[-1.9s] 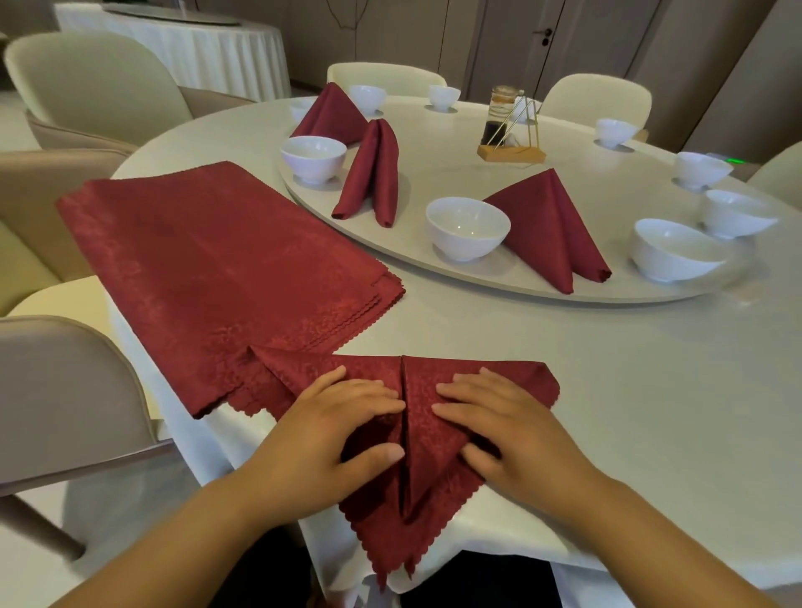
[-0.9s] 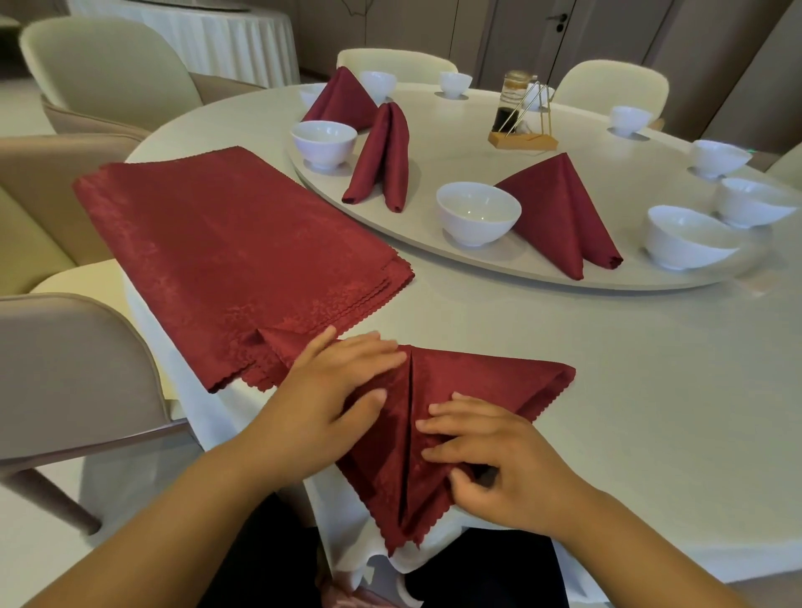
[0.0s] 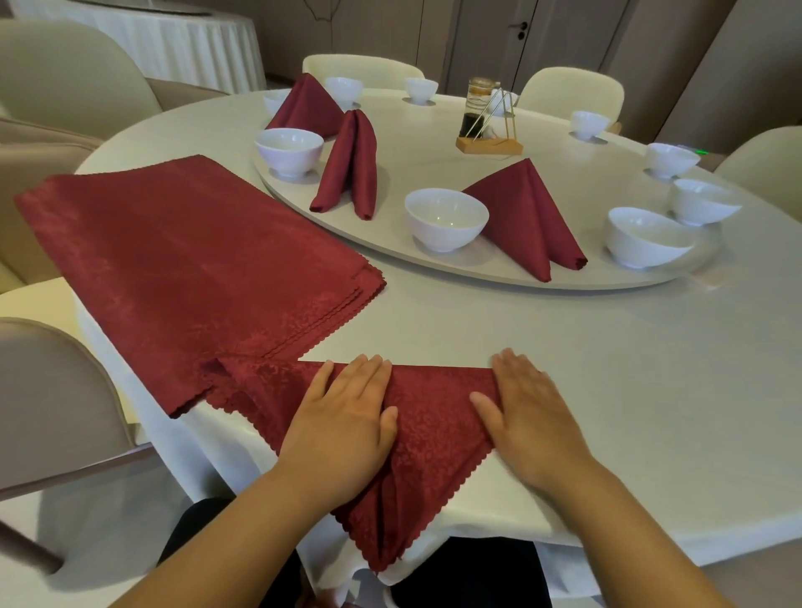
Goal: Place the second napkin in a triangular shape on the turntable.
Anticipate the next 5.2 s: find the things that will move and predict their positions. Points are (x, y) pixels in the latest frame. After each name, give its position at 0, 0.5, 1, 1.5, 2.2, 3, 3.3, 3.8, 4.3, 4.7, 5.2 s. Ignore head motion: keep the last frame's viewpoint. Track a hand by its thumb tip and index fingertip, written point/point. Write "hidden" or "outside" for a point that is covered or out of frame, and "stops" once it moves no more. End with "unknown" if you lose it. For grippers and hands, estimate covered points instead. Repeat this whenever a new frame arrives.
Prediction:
red cloth napkin: (403, 432) (386, 435) (372, 443) (379, 437) (389, 444) (390, 372) (396, 382) (387, 385) (379, 383) (404, 371) (473, 406)
left hand: (386, 401)/(374, 375) (360, 382)/(365, 350) (378, 394)/(320, 324) (202, 345)/(191, 323) (354, 401)/(354, 381) (349, 401)/(362, 406) (384, 391)/(380, 421) (295, 378)/(288, 359) (245, 398)/(215, 411) (355, 296)/(357, 308) (546, 359)/(547, 364)
right hand: (473, 384)/(491, 342) (407, 346)/(397, 319) (396, 393)/(367, 332) (386, 369)/(376, 329) (422, 392)/(427, 381) (451, 421)/(443, 395) (429, 410)/(415, 395) (404, 394)/(386, 377) (405, 398)/(382, 383) (411, 383)/(381, 357) (541, 401)/(526, 372)

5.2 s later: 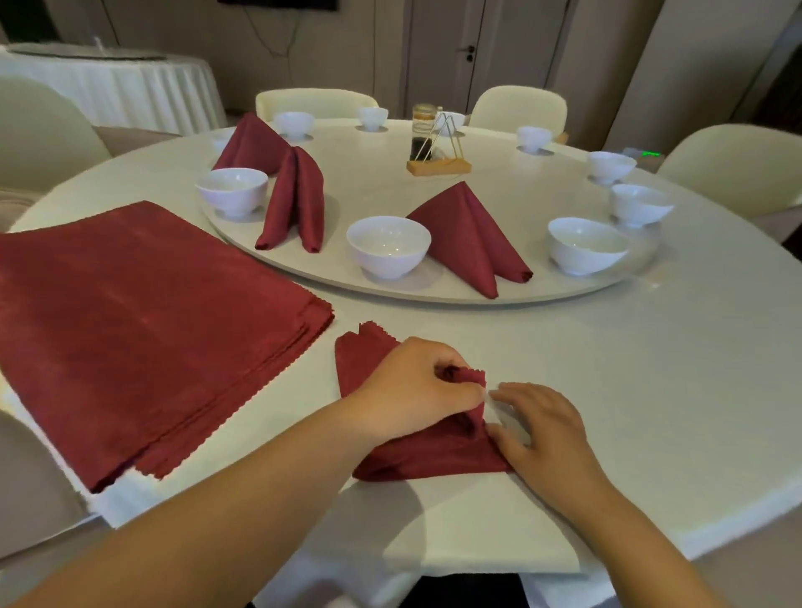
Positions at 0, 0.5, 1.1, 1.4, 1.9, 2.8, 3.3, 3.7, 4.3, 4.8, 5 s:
red cloth napkin: (420, 439) (415, 398) (428, 432) (411, 431) (421, 427) (422, 392) (476, 356) (474, 324) (472, 318) (465, 316) (463, 316)
left hand: (484, 383)/(481, 391) (519, 430)/(495, 446) (416, 395)/(438, 348) (408, 392)/(430, 335) (392, 358)/(399, 326) (355, 385)/(409, 375) (436, 328)/(432, 332) (465, 323)/(452, 301) (422, 300)/(411, 271) (401, 294)/(397, 268) (390, 293)/(380, 268)
right hand: (486, 425)/(478, 393) (510, 411)/(500, 419) (505, 439)/(495, 422) (416, 393)/(411, 350) (484, 449)/(502, 454) (396, 417)/(382, 413) (473, 309)/(465, 307) (474, 309)/(494, 285) (496, 303)/(494, 294) stops

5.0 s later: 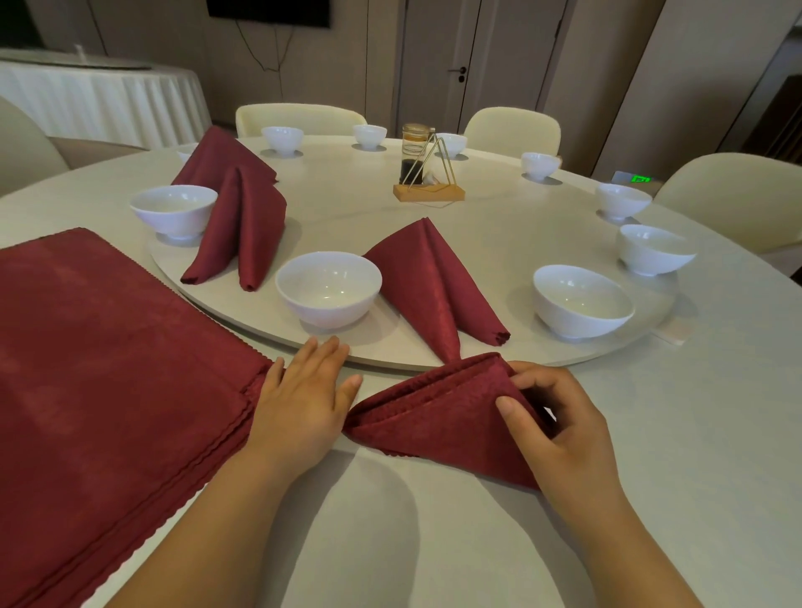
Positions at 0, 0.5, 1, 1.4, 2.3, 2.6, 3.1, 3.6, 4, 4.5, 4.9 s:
red cloth napkin: (454, 420) (459, 424) (454, 424) (454, 424) (454, 421) (453, 419) (448, 417) (511, 331) (452, 259) (438, 270) (440, 270)
round white turntable: (420, 229) (421, 231) (420, 232) (420, 232) (420, 234) (418, 236) (414, 234) (393, 229) stops
left hand: (357, 371)/(349, 325) (409, 386)/(420, 358) (392, 395)/(413, 352) (383, 383)/(383, 343) (391, 386)/(405, 353) (372, 381)/(378, 350) (355, 385)/(371, 342) (348, 376)/(364, 332) (353, 373)/(359, 346) (358, 395)/(359, 394) (357, 400)/(356, 396)
right hand: (504, 405)/(501, 389) (503, 405)/(498, 392) (501, 407)/(494, 390) (500, 406)/(492, 390) (494, 406)/(489, 388) (489, 409)/(482, 381) (479, 393)/(479, 383) (549, 294)/(546, 286) (479, 223)/(478, 214) (448, 269)/(467, 260) (452, 301)/(466, 308)

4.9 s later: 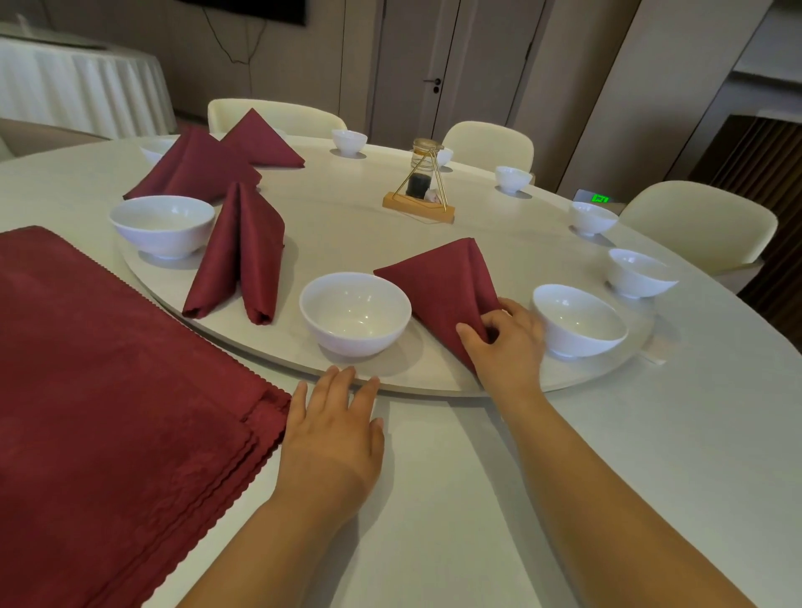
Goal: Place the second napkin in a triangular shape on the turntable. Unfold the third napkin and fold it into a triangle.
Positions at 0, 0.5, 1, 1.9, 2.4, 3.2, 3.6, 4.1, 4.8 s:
red cloth napkin: (449, 291) (446, 295) (449, 295) (446, 301) (444, 302) (449, 302) (456, 303) (459, 302) (464, 310)
red cloth napkin: (94, 395) (94, 395) (94, 395) (94, 395) (94, 395) (94, 395) (94, 395) (94, 395) outside
left hand: (371, 428)/(363, 421) (378, 396)/(377, 345) (379, 395)/(376, 345) (371, 436)/(370, 405) (378, 399)/(374, 349) (378, 400)/(373, 349) (378, 399)/(373, 348) (376, 402)/(374, 351) (230, 477)/(238, 432)
right hand: (461, 323)/(474, 330) (449, 341)/(465, 336) (440, 338)/(453, 339) (492, 331)/(500, 319) (447, 351)/(462, 353) (457, 350)/(466, 354) (492, 350)/(482, 349) (482, 366)/(492, 352) (445, 502)/(447, 476)

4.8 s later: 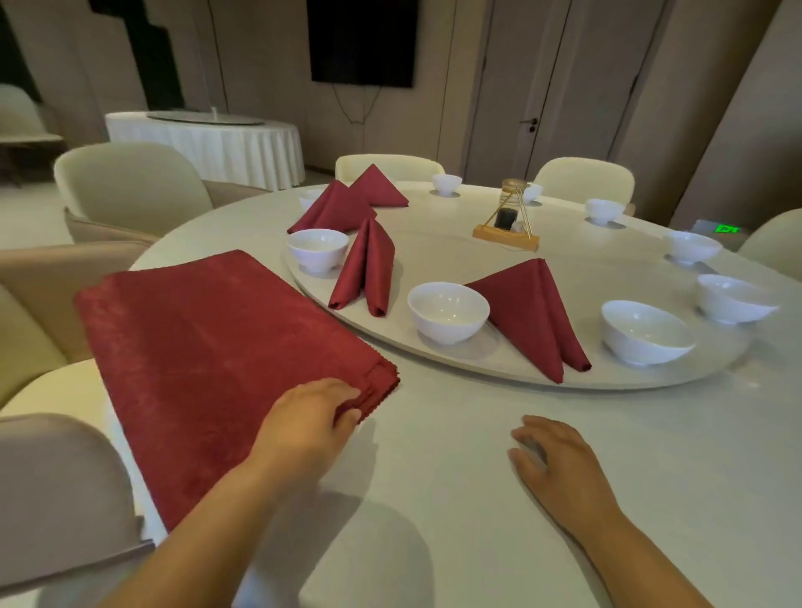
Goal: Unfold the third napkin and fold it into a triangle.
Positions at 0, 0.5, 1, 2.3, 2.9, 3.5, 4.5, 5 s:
red cloth napkin: (226, 357) (230, 362) (271, 433) (398, 482) (306, 444) (376, 414) (351, 477) (365, 490)
left hand: (364, 392)/(366, 374) (274, 419)/(280, 416) (437, 494)/(445, 487) (403, 383)/(404, 372) unknown
right hand: (506, 452)/(510, 440) (509, 447)/(507, 428) (444, 446)/(457, 406) (544, 412)/(545, 412) unknown

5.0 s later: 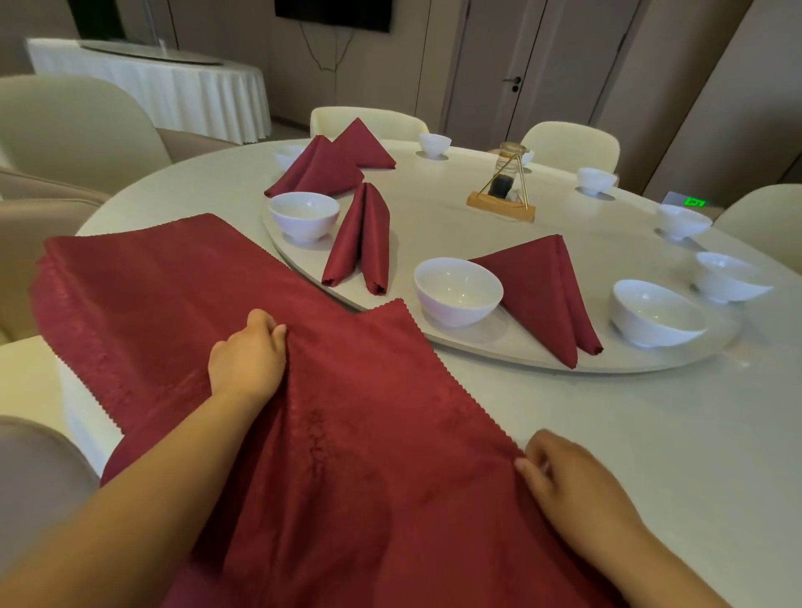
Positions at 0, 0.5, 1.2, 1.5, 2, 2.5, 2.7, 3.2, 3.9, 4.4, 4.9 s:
red cloth napkin: (376, 483) (383, 458) (387, 491) (395, 527) (398, 541) (378, 480) (375, 471) (380, 472) (380, 480) (396, 425) (393, 425)
left hand: (277, 317)/(268, 326) (280, 318)/(267, 323) outside/(380, 547) outside/(373, 535) (370, 574)/(360, 561) (372, 416)/(354, 403) (366, 428)/(354, 412) outside/(405, 547) outside/(397, 607) (284, 339)/(255, 368) (310, 310)/(296, 315)
right hand: (507, 441)/(529, 464) (481, 402)/(489, 383) (441, 481)/(430, 407) outside/(442, 531) outside (501, 398)/(498, 380) (490, 602)/(462, 508) (450, 544)/(435, 513) (515, 529)/(501, 522) (581, 466)/(574, 465) (592, 482)/(580, 495)

